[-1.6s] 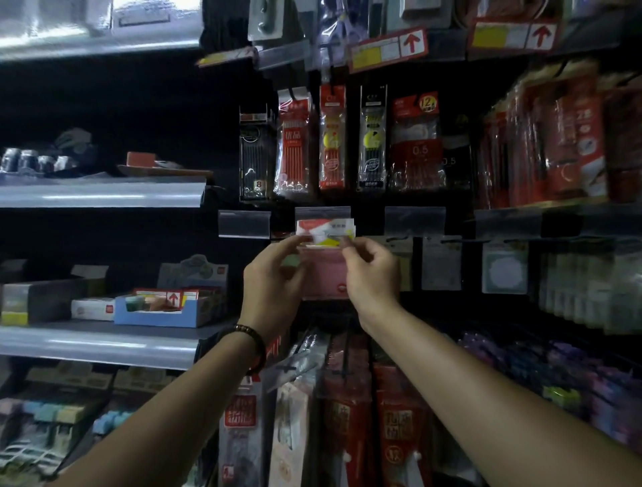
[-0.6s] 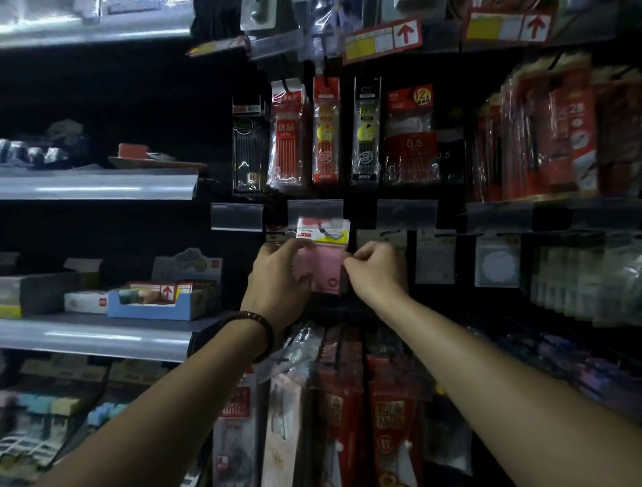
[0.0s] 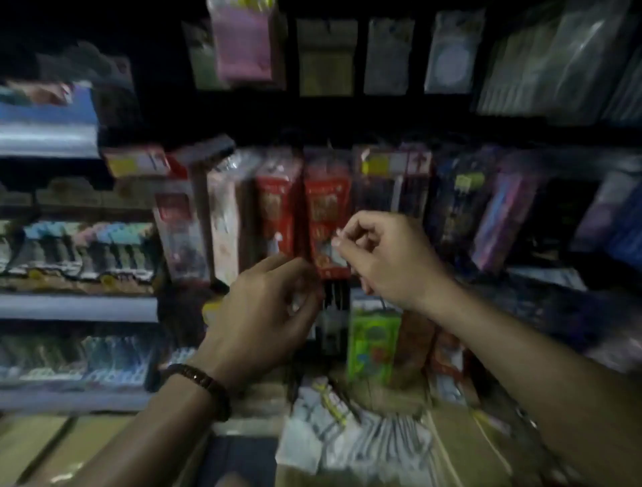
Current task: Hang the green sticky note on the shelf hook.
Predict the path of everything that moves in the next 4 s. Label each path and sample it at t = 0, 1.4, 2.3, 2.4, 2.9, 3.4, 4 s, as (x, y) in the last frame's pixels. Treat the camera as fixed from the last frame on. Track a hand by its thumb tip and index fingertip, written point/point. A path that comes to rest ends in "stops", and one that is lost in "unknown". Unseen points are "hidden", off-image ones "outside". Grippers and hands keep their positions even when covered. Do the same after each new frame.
green sticky note pack: hidden hidden hidden (316, 393) (310, 412) (286, 381) (263, 296)
green sticky note pack: hidden hidden hidden hidden (344, 422) (316, 418) (210, 306)
left hand: (316, 290)/(316, 291) (297, 454)/(296, 458) (291, 449)/(292, 453) (292, 451)/(290, 455) (299, 434)/(305, 449) (292, 408)/(298, 395) (252, 324)/(236, 294)
right hand: (333, 239)/(349, 257) (303, 426)/(309, 401) (321, 395)/(313, 385) (323, 402)/(318, 386) (327, 429)/(334, 420) (311, 409)/(323, 390) (286, 262)/(282, 283)

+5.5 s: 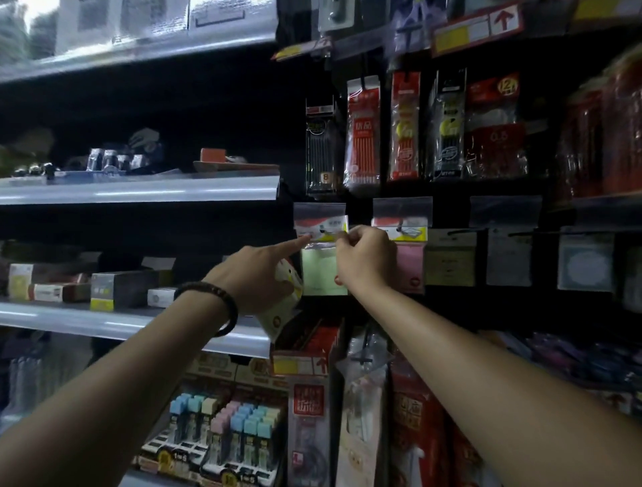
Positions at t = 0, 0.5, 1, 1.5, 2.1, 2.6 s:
green sticky note pack: (321, 258) (330, 259) (331, 232) hidden hidden hidden
green sticky note pack: (281, 301) (276, 283) (317, 284) (322, 255) (329, 256) (337, 270)
left hand: (287, 276)/(313, 228) (280, 274)/(293, 269) (308, 280)/(321, 259) (302, 266)/(310, 226) (318, 277)/(319, 235) (341, 414)/(339, 389)
right hand: (337, 228)/(338, 248) (342, 242)/(341, 245) (335, 252)/(343, 282) (345, 228)/(342, 240) (344, 263)/(350, 266) (365, 462)/(372, 456)

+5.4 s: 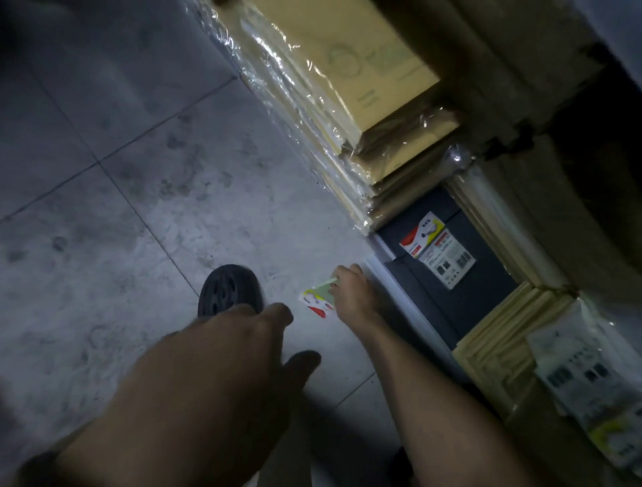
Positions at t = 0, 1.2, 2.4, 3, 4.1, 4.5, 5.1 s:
green sticky note pack: (321, 297) (408, 306) hidden hidden hidden hidden hidden
green sticky note pack: (437, 250) (415, 253) hidden hidden hidden hidden hidden
left hand: (326, 340)/(305, 305) (377, 279)/(371, 277) unknown
right hand: (338, 284)/(338, 281) (408, 279)/(441, 239) unknown

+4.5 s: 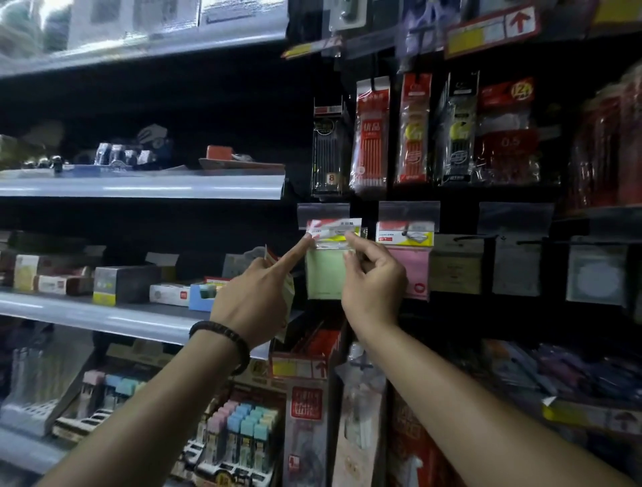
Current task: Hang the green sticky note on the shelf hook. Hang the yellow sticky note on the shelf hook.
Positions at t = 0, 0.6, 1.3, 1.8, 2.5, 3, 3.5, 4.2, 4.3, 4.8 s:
green sticky note pack: (287, 293) (298, 282) (311, 276) (328, 256) (333, 257) (340, 264) stops
green sticky note pack: (329, 260) (327, 261) (339, 236) hidden hidden hidden hidden hidden hidden hidden
left hand: (271, 282)/(307, 225) (284, 269)/(313, 240) (306, 274)/(311, 262) (313, 268)/(316, 230) (328, 286)/(323, 251) (336, 473)/(334, 426) outside outside outside outside
right hand: (348, 252)/(346, 232) (349, 259)/(348, 255) (327, 271)/(324, 249) (345, 251)/(346, 235) (351, 277)/(352, 258) (443, 480)/(435, 465) outside outside outside outside

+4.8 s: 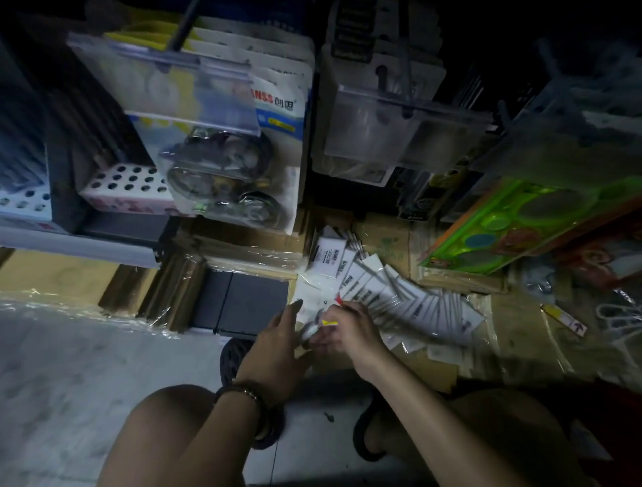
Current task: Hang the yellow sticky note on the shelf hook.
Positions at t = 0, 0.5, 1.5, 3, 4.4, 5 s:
green sticky note pack: (321, 323) (269, 298) (259, 287) hidden hidden hidden
left hand: (314, 353)/(304, 299) (273, 325)/(278, 313) (275, 312)/(271, 296) unknown
right hand: (321, 315)/(317, 319) (315, 287)/(323, 250) (352, 271)/(357, 262) unknown

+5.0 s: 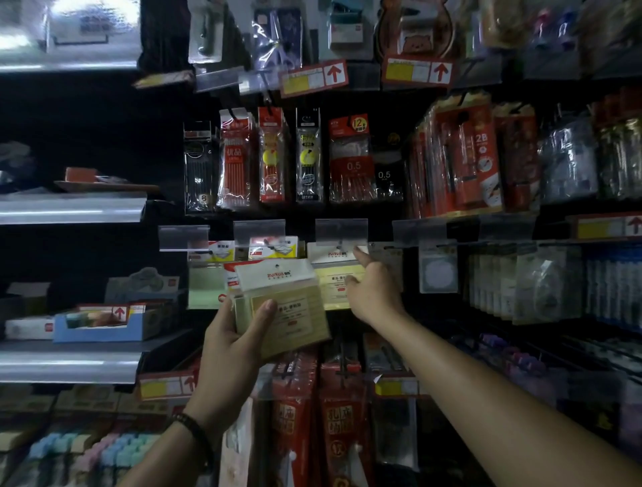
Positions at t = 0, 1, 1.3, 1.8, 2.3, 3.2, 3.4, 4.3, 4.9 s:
green sticky note pack: (233, 286) (281, 301) (279, 303) (268, 301) (231, 312) (192, 283) (194, 276) (203, 276) (202, 325)
yellow sticky note pack: (284, 306) (340, 271) (336, 275) (338, 277) (343, 276) stops
left hand: (266, 307)/(267, 292) (283, 289)/(289, 280) (281, 291)/(285, 283) (270, 295)/(272, 286) (219, 298)/(231, 293) (178, 284)/(172, 268) (178, 275)/(173, 253) (177, 301)/(180, 273) outside
right hand: (347, 274)/(355, 245) (359, 275)/(360, 248) (355, 274)/(353, 249) (359, 271)/(359, 248) (294, 301)/(295, 283) (216, 289)/(209, 252) (218, 283)/(215, 247) (227, 315)/(214, 294) outside

